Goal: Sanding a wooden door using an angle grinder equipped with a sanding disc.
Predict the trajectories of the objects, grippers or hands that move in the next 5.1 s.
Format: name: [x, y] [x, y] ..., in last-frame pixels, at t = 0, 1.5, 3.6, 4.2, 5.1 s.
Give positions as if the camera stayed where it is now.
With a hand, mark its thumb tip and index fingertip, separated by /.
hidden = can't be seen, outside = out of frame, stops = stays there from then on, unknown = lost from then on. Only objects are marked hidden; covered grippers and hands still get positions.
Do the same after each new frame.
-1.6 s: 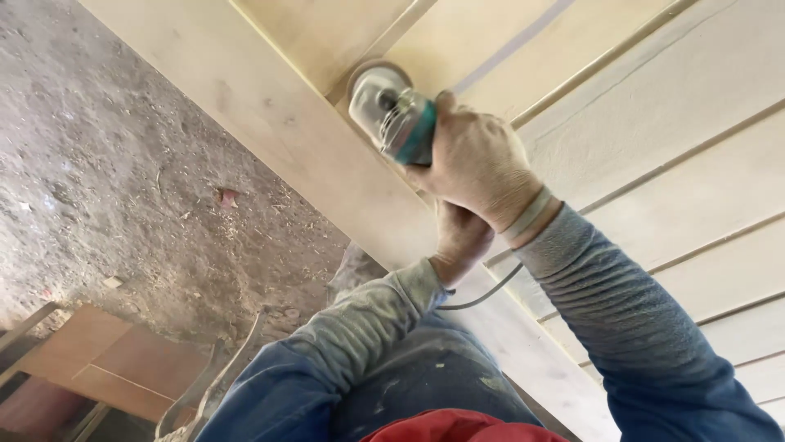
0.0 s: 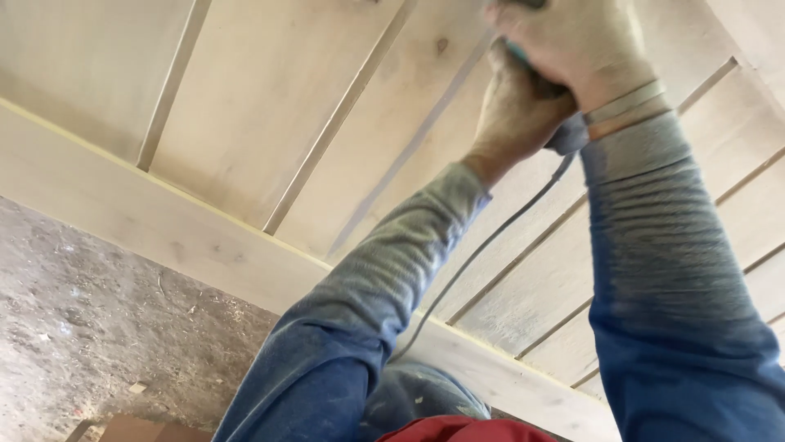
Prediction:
teal and silver angle grinder: [520, 37] [546, 9] [541, 37] [428, 137] [601, 71]
left hand: [591, 93]/[523, 43] [614, 74]/[549, 11] [609, 98]/[540, 45] [506, 206]/[464, 171] [637, 158]/[586, 99]
right hand: [489, 37]/outside outside [520, 27]/outside [417, 167]/[454, 127] [581, 79]/[605, 50]

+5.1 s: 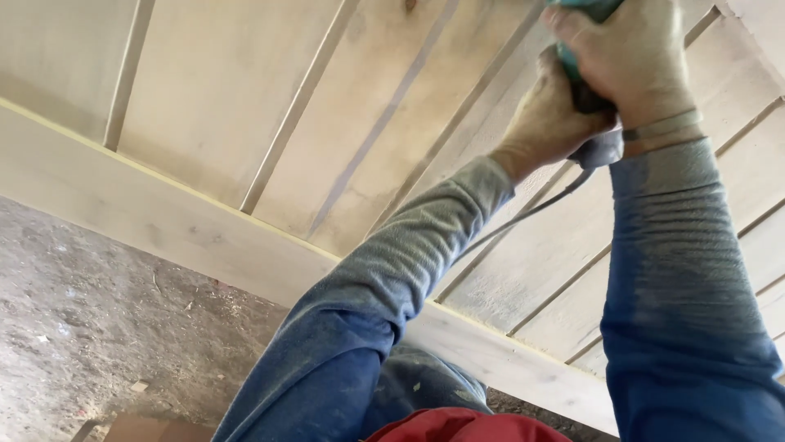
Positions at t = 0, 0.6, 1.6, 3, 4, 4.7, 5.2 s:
teal and silver angle grinder: [581, 25] [462, 170] [452, 227] [476, 322] [482, 221] [464, 201] [439, 228]
left hand: [622, 116]/[569, 58] [527, 242]/[478, 189] [502, 289]/[472, 250] [538, 363]/[518, 334] [555, 270]/[512, 234] [543, 257]/[481, 219] [527, 256]/[490, 234]
right hand: [560, 31]/[585, 0] [437, 190]/[481, 154] [419, 250]/[450, 213] [457, 349]/[485, 320] [461, 251]/[491, 204] [446, 224]/[469, 179] [434, 254]/[452, 209]

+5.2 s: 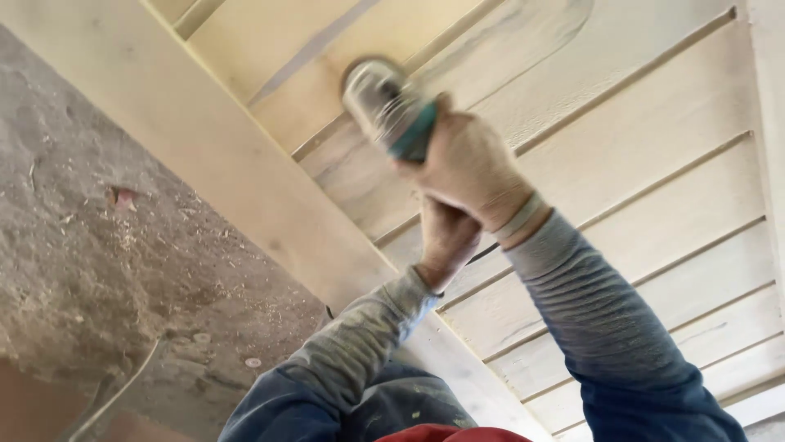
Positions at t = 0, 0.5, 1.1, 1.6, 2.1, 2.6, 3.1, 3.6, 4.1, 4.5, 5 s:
teal and silver angle grinder: [413, 133] [634, 2] [691, 35] [696, 99] [594, 157] [504, 210] [441, 249] [420, 275] [485, 243] [409, 231] [528, 167]
left hand: [500, 192]/[465, 161] [673, 95]/[613, 29] [717, 132]/[673, 77] [689, 202]/[655, 142] [622, 251]/[574, 188] [548, 294]/[500, 230] [494, 324]/[440, 262] [484, 333]/[450, 284] [526, 318]/[480, 254] [482, 295]/[437, 242] [556, 254]/[522, 201]

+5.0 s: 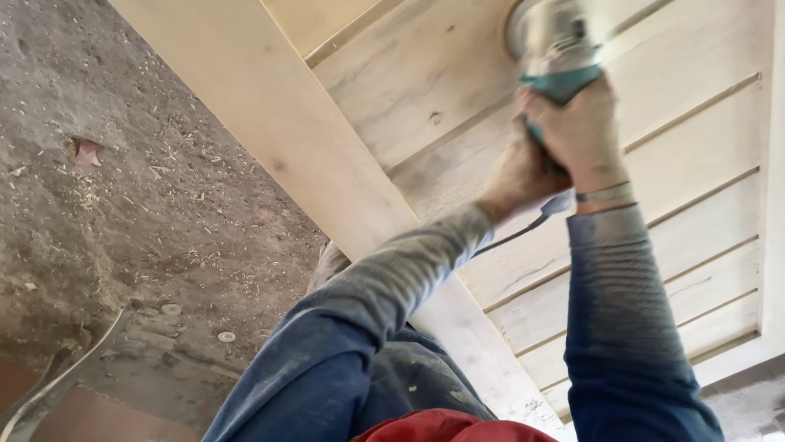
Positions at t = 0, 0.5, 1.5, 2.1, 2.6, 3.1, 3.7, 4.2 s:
teal and silver angle grinder: [559, 83] [468, 70] [505, 96] [433, 83] outside outside [541, 66] outside
left hand: [582, 176]/[547, 125] [527, 163]/[465, 98] [548, 181]/[490, 118] [515, 143]/[473, 108] [688, 60]/[622, 2] [729, 69]/[679, 5] [589, 150]/[572, 128] [648, 61]/[608, 20]
right hand: [522, 97]/[563, 73] [440, 85]/[488, 51] [466, 113]/[509, 78] [421, 110]/[460, 69] outside outside [522, 87]/[564, 51] outside

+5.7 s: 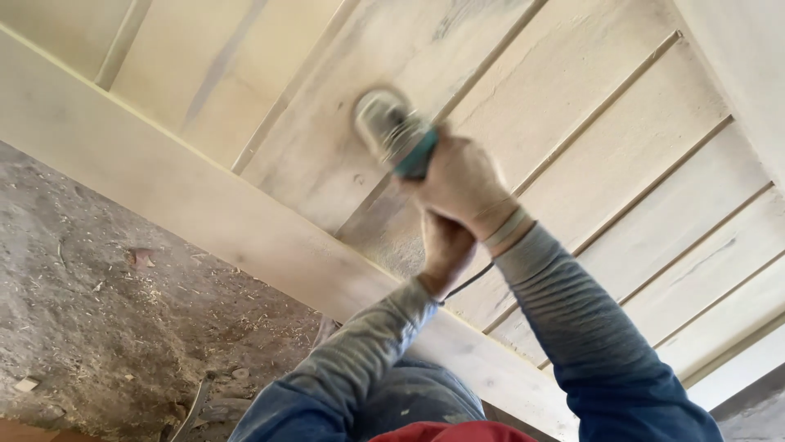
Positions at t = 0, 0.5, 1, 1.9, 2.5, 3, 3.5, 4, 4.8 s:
teal and silver angle grinder: [415, 153] [478, 46] [511, 7] [307, 193] [383, 256] [449, 193] [514, 153] [402, 258] [462, 311]
left hand: [488, 205]/[462, 183] [541, 132]/[512, 107] [557, 64]/[502, 15] [384, 238]/[330, 208] [454, 301]/[407, 263] [516, 257]/[457, 211] [539, 237]/[497, 193] [476, 311]/[415, 267] [528, 352]/[507, 324]
right hand: [399, 176]/[431, 135] [448, 79]/[484, 31] [506, 7]/outside [299, 216]/[323, 169] [365, 279]/[392, 241] [426, 216]/[455, 177] [483, 169]/[512, 145] [385, 278]/[414, 242] [451, 331]/[479, 304]

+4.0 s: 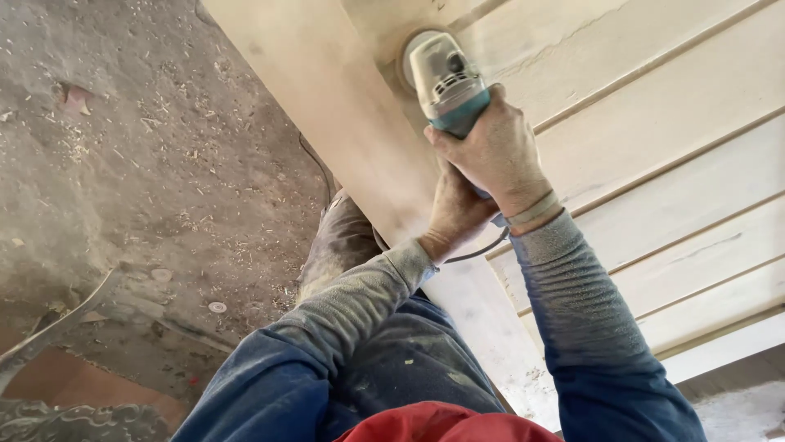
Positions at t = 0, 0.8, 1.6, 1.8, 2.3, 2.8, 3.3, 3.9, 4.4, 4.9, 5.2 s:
teal and silver angle grinder: [461, 113] [493, 209] [706, 89] [781, 45] [632, 121] [489, 165] [641, 81] outside [577, 46] [455, 115] [549, 72]
left hand: [527, 198]/[468, 134] [547, 272]/[530, 241] [707, 175]/[668, 127] [742, 144]/[707, 92] [651, 211]/[622, 154] [556, 225]/[533, 194] [675, 174]/[635, 115] [724, 97]/[689, 39] [631, 146]/[574, 81] [538, 178]/[500, 144] [611, 154]/[566, 100]
right hand: [434, 131]/[481, 100] [477, 226]/[516, 204] [668, 94]/[706, 79] [741, 44]/[752, 44] [608, 127]/[646, 113] [483, 185]/[520, 152] [600, 105]/[651, 75] outside [543, 61]/[593, 37] [450, 137]/[491, 97] [519, 102]/[568, 64]

